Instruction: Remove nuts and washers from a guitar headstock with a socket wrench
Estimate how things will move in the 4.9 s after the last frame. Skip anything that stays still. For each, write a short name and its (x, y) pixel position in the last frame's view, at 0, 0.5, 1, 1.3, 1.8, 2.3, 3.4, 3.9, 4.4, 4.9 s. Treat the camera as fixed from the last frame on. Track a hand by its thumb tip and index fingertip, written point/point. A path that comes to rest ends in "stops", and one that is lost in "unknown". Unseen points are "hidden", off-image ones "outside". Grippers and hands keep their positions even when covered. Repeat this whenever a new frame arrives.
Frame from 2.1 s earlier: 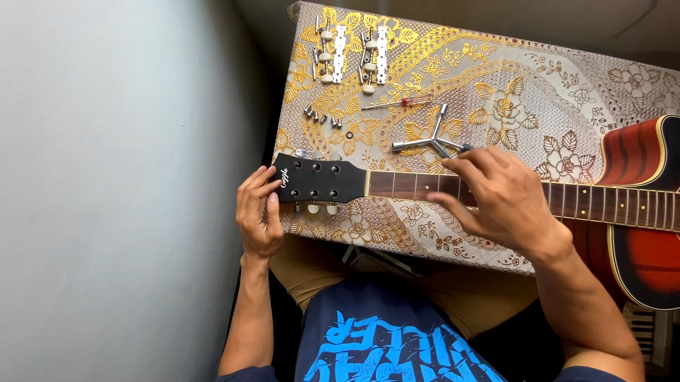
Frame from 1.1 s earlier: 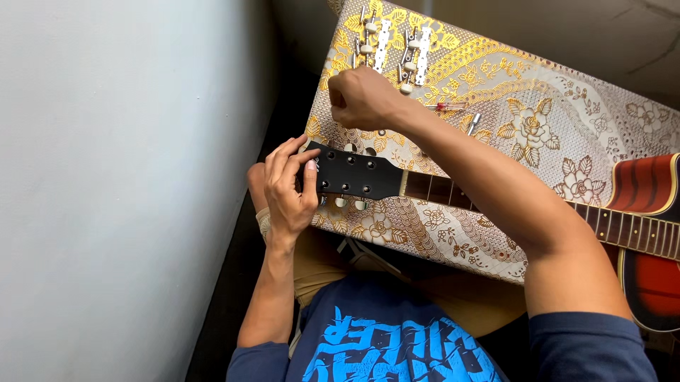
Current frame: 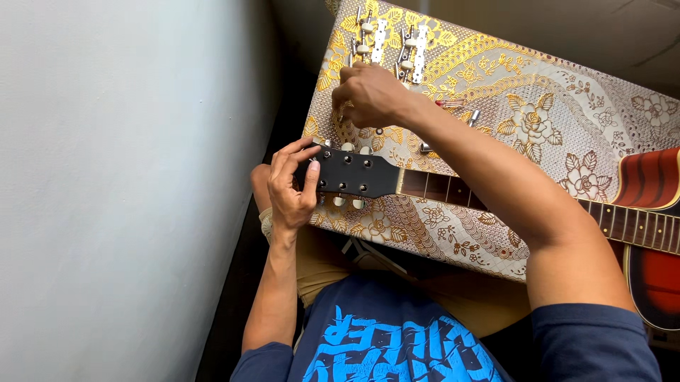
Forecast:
small metal tuner nut: hidden (344, 136) (346, 150) (348, 158) stops
small metal tuner nut: hidden hidden hidden hidden (365, 121) hidden (368, 162) stops
right hand: (342, 112)/(336, 110) (351, 135)/(346, 136) (355, 153)/(348, 157) (361, 101)/(363, 106) (365, 123)/(362, 123) (371, 161)/(373, 160) (361, 110)/(363, 110) (366, 182)/(364, 185) (387, 109)/(379, 120) (368, 115)/(384, 116)

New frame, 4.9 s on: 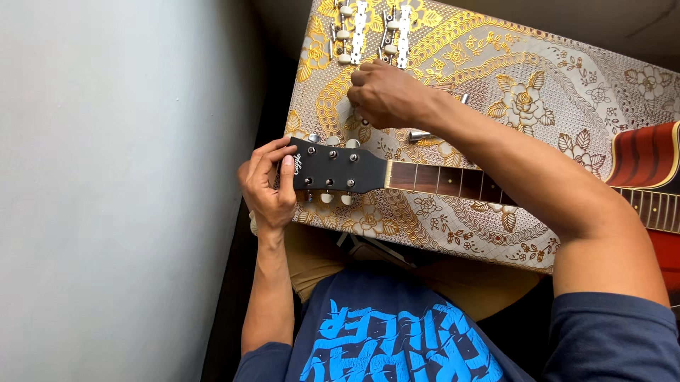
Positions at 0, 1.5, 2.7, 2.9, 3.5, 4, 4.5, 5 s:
Y-shaped socket wrench: (425, 135) (425, 135) (425, 135) (425, 135) (439, 136) (432, 107) (350, 169) (339, 167)
left hand: (287, 157)/(295, 149) (287, 158)/(294, 149) (291, 159)/(299, 151) (302, 160)/(308, 153) (328, 170)/(330, 154) (316, 169)/(320, 157) (339, 189)/(338, 176) (337, 193)/(335, 181)
right hand: (353, 106)/(369, 106) (366, 103)/(368, 106) (458, 102)/(462, 113) (471, 142)/(472, 135) (445, 145)/(447, 139) (443, 105)/(449, 113) (357, 164)/(368, 172) (365, 169)/(350, 168)

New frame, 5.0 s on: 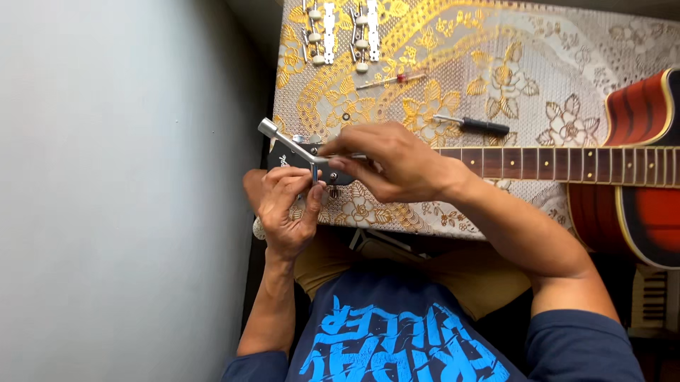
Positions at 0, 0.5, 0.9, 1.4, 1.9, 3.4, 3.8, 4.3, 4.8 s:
Y-shaped socket wrench: (314, 160) (322, 173) (316, 173) (319, 167) (324, 181) (312, 177) stops
left hand: (320, 187)/(317, 175) (333, 183)/(326, 175) (330, 177)/(323, 173) (335, 177)/(329, 171) (339, 185)/(329, 182) (331, 180)/(325, 180) stops
right hand: (334, 158)/(322, 159) (338, 169)/(331, 165) (328, 164)/(318, 161) (333, 157)/(333, 163) (336, 167)/(336, 174) (323, 184)/(321, 179) (319, 185)/(322, 179) (320, 185)/(325, 181) (316, 183)/(317, 181)

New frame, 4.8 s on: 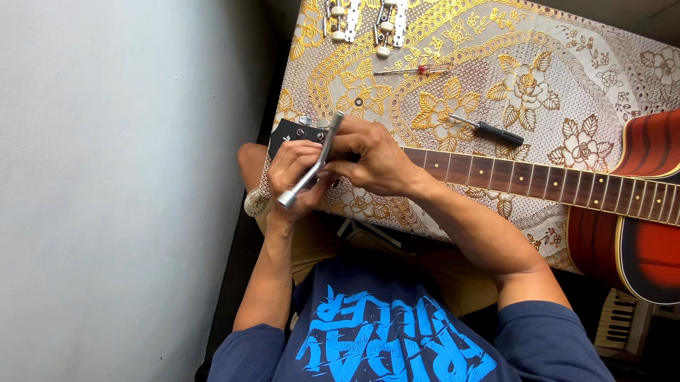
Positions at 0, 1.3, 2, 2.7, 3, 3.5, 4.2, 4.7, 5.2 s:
Y-shaped socket wrench: (321, 162) (311, 175) (323, 158) (319, 158) (315, 169) (310, 158) (316, 163) (314, 173) (311, 173)
left hand: (333, 164)/(329, 162) (336, 169)/(326, 168) (339, 165)/(342, 156) (335, 164)/(340, 170) (328, 165)/(328, 163) (335, 166)/(330, 163) (322, 162)/(322, 173) stops
right hand: (320, 167)/(322, 165) (313, 171)/(321, 164) (358, 120)/(321, 152) (324, 152)/(320, 161) (317, 152)/(335, 153) (320, 155)/(306, 155) (328, 164)/(334, 171) (314, 151)/(336, 163) (317, 156)/(325, 160)

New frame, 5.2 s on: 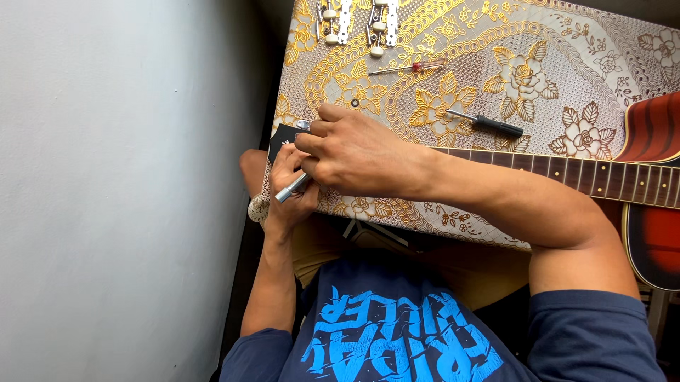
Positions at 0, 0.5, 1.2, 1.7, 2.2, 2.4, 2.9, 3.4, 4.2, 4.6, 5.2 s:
Y-shaped socket wrench: (307, 175) (305, 175) (304, 171) (297, 167) stops
left hand: (325, 165)/(319, 179) (324, 166)/(321, 176) (320, 165)/(326, 166) (288, 160)/(299, 149) (302, 173)/(298, 161) (310, 169)/(299, 166) (314, 166)/(311, 160) (303, 159)/(310, 162) (314, 165)/(305, 166) stops
right hand: (312, 159)/(320, 161) (310, 156)/(317, 163) (313, 160)/(320, 167) (298, 153)/(306, 161) (300, 159)/(303, 160) (300, 158)/(295, 157) (302, 119)/(294, 116) (299, 162)/(299, 164) stops

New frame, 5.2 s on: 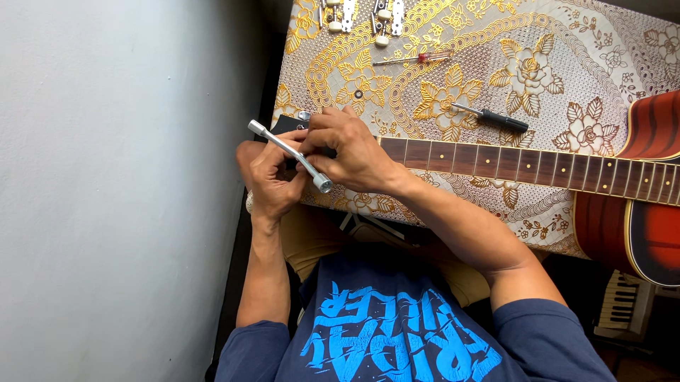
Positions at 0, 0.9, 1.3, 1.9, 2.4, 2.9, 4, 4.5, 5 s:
Y-shaped socket wrench: (297, 156) (289, 161) (284, 161) (289, 151) (290, 160) (282, 161) (284, 153) stops
left hand: (316, 158)/(308, 161) (320, 155)/(307, 159) (310, 161)/(302, 166) (318, 160)/(308, 158) (318, 160)/(307, 156) (313, 157)/(307, 159) (317, 166)/(308, 164) (319, 165)/(307, 167) (312, 168)/(287, 185)
right hand: (304, 159)/(304, 156) (296, 163)/(306, 158) (294, 151)/(296, 153) (304, 147)/(304, 160) (316, 149)/(321, 152) (304, 162)/(311, 166) (304, 163)/(307, 156) (305, 150)/(316, 145) (294, 164)/(323, 162)

